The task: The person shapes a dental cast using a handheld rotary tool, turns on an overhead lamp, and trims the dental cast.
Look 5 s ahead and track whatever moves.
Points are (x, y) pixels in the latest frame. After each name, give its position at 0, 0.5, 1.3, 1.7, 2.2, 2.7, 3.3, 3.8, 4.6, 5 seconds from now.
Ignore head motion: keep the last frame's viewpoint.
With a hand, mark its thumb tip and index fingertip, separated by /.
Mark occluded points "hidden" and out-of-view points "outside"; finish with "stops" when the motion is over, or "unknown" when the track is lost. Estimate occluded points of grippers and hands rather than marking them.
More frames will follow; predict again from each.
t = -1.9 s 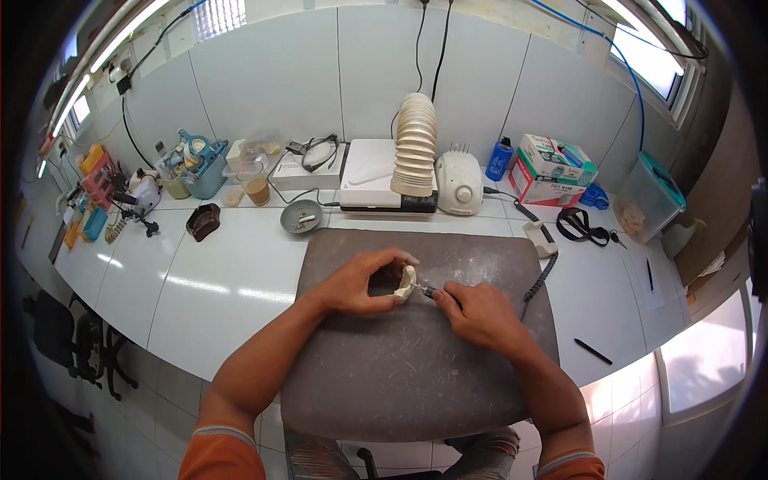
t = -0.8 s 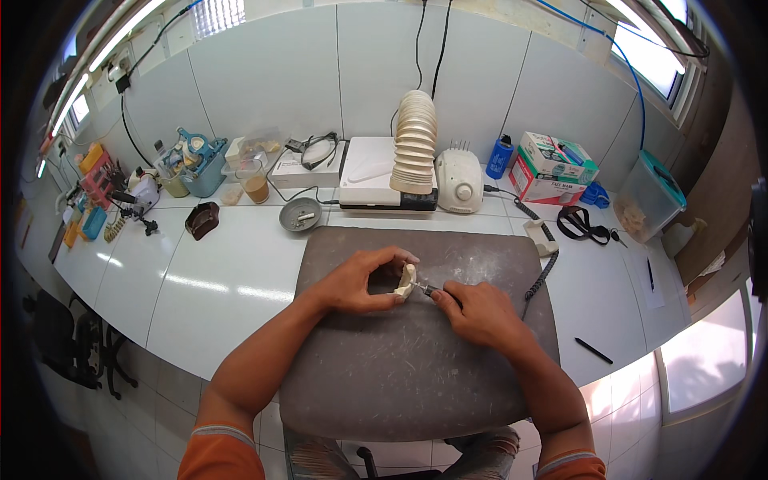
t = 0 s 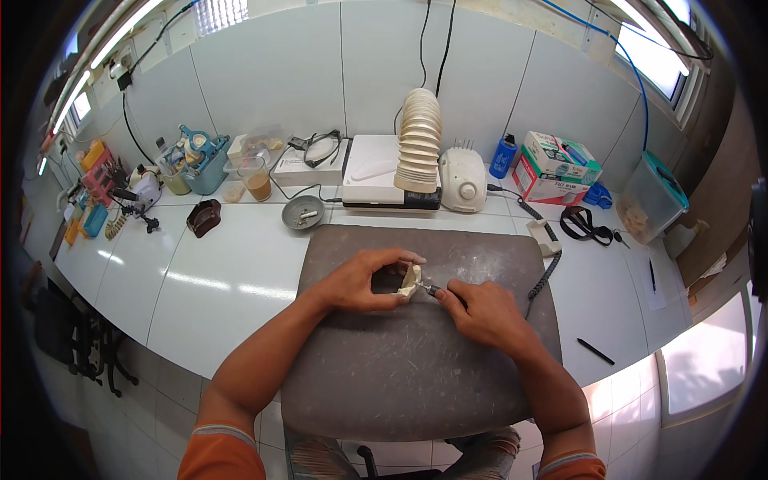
cream plaster dental cast: (410, 281) (408, 280) (402, 263) (402, 263) (402, 263) (402, 263) (402, 263) (402, 263) (411, 261) (410, 273)
dark gray corded rotary handpiece: (454, 299) (455, 294) (513, 249) (529, 254) (529, 254) (529, 254) (529, 254) (529, 254) (535, 236) (477, 284)
left hand: (401, 303)/(423, 262) (400, 305)/(423, 264) (384, 295)/(378, 237) (414, 332)/(414, 280) (428, 370)/(420, 348) (436, 358)/(429, 341) (437, 365)/(428, 346) (448, 361)/(435, 332) (420, 290)/(410, 241) (408, 294)/(422, 253)
right hand: (440, 293)/(455, 304) (443, 291)/(456, 300) (493, 240)/(504, 240) (564, 244)/(565, 241) (584, 268)/(585, 266) (548, 224)/(544, 217) (501, 234)/(499, 230) (592, 233)/(592, 222) (532, 241)/(535, 220) (465, 286)/(463, 267)

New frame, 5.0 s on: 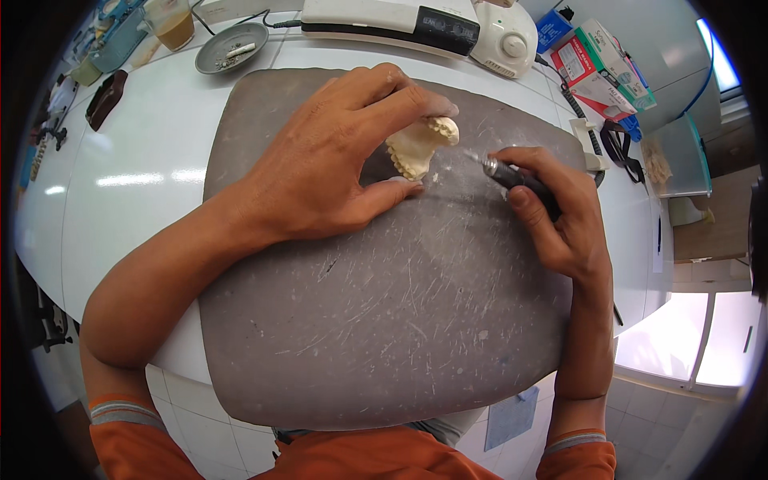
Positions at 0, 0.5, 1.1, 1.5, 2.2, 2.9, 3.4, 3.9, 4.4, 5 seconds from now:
cream plaster dental cast: (419, 145) (424, 158) (424, 168) (425, 168) (422, 172) (423, 173) (423, 168) stops
dark gray corded rotary handpiece: (524, 186) (519, 197) (502, 205) stops
left hand: (406, 181)/(447, 113) (404, 197)/(422, 123) (399, 206)/(426, 134) (402, 210)/(428, 136) (403, 212)/(438, 135) (405, 216)/(447, 132) (409, 216)/(452, 131) stops
right hand: (509, 186)/(505, 153) (494, 196)/(512, 195) (483, 200)/(505, 211) stops

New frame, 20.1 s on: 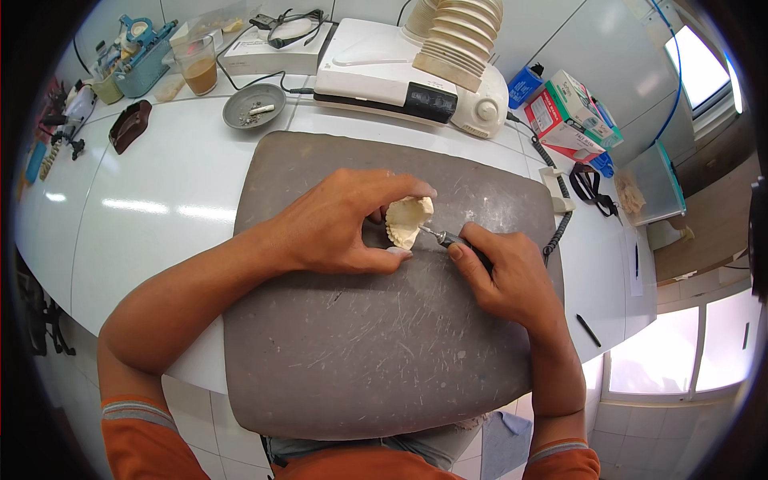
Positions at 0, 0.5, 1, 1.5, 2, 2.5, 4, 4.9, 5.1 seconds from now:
cream plaster dental cast: (406, 222) (402, 219) (395, 214) (384, 225) (380, 231) (382, 218) (395, 233) stops
dark gray corded rotary handpiece: (469, 252) (476, 252) (485, 237) (478, 236) (476, 237) (475, 236) (454, 259) stops
left hand: (397, 259)/(432, 194) (395, 260)/(426, 190) (394, 257)/(413, 190) (377, 260)/(406, 204) (370, 263)/(400, 210) (383, 259)/(404, 197) (384, 261)/(411, 204) stops
right hand: (451, 250)/(469, 257) (459, 248)/(473, 257) (468, 228)/(475, 238) (465, 228)/(465, 233) (463, 230)/(465, 237) (463, 229)/(465, 237) (438, 256)/(452, 259) stops

